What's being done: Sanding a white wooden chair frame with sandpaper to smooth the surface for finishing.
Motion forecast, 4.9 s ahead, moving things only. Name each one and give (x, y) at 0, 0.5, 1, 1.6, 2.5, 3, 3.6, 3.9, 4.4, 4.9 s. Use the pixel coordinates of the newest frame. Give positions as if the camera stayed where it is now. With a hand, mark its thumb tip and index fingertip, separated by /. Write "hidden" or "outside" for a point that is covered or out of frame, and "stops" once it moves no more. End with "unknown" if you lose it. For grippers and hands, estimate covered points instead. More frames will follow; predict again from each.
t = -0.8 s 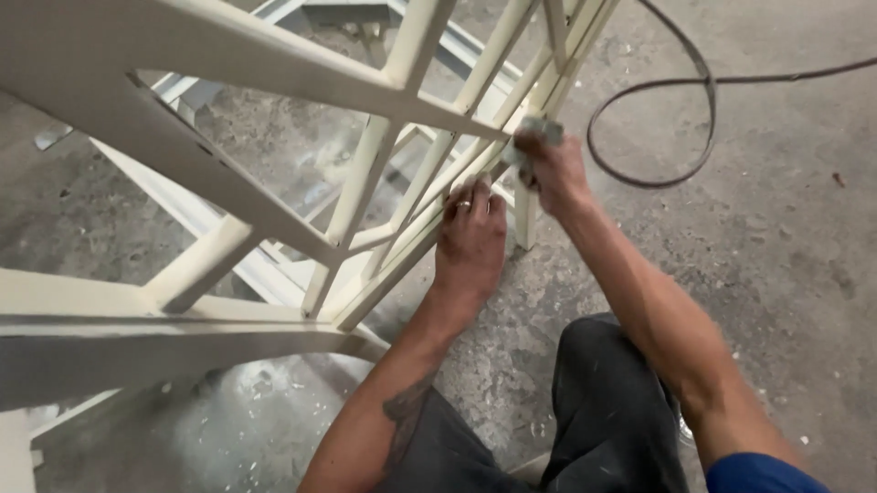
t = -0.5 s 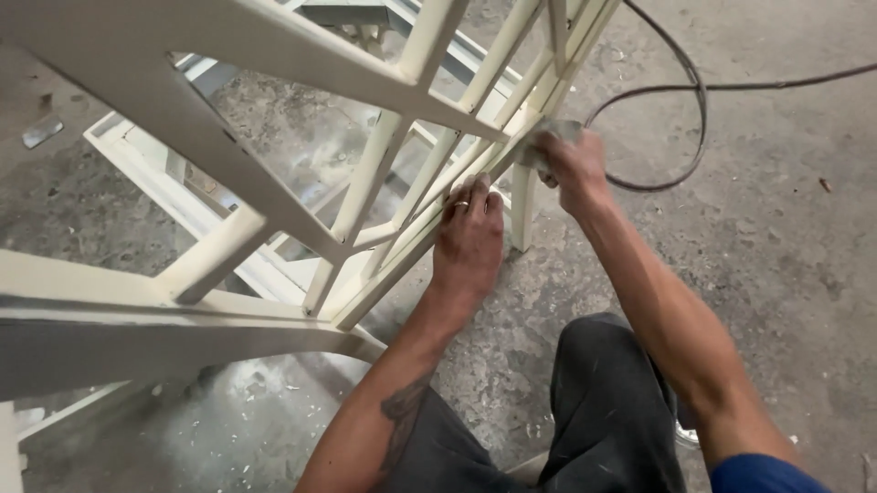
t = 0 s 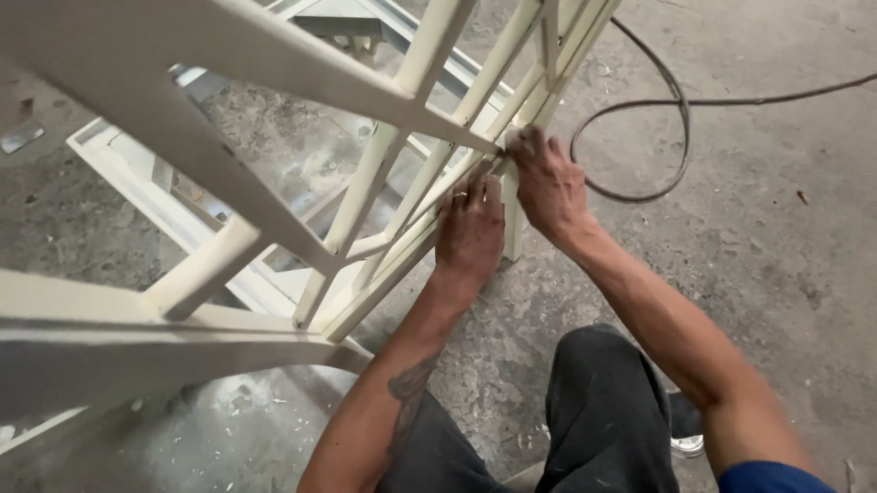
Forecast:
folded gray sandpaper: (518, 140) (515, 131) (547, 151) (642, 220) (574, 153) (584, 152) (596, 151) (581, 112) (570, 120) (553, 118)
left hand: (502, 203)/(490, 175) (492, 200)/(488, 185) (502, 217)/(496, 187) (607, 116)/(544, 87) (557, 153)/(565, 141) (564, 166)/(569, 151) (565, 167)/(562, 154) (557, 162)/(531, 113) (559, 160)/(546, 130) (553, 166)/(557, 136)
right hand: (529, 158)/(512, 146) (531, 160)/(517, 141) (558, 161)/(544, 151) (653, 222)/(637, 240) (574, 133)/(581, 149) (577, 94)/(588, 108) (595, 106)/(606, 122) (563, 112)/(586, 120) (562, 116)/(579, 128) (541, 117)/(566, 126)

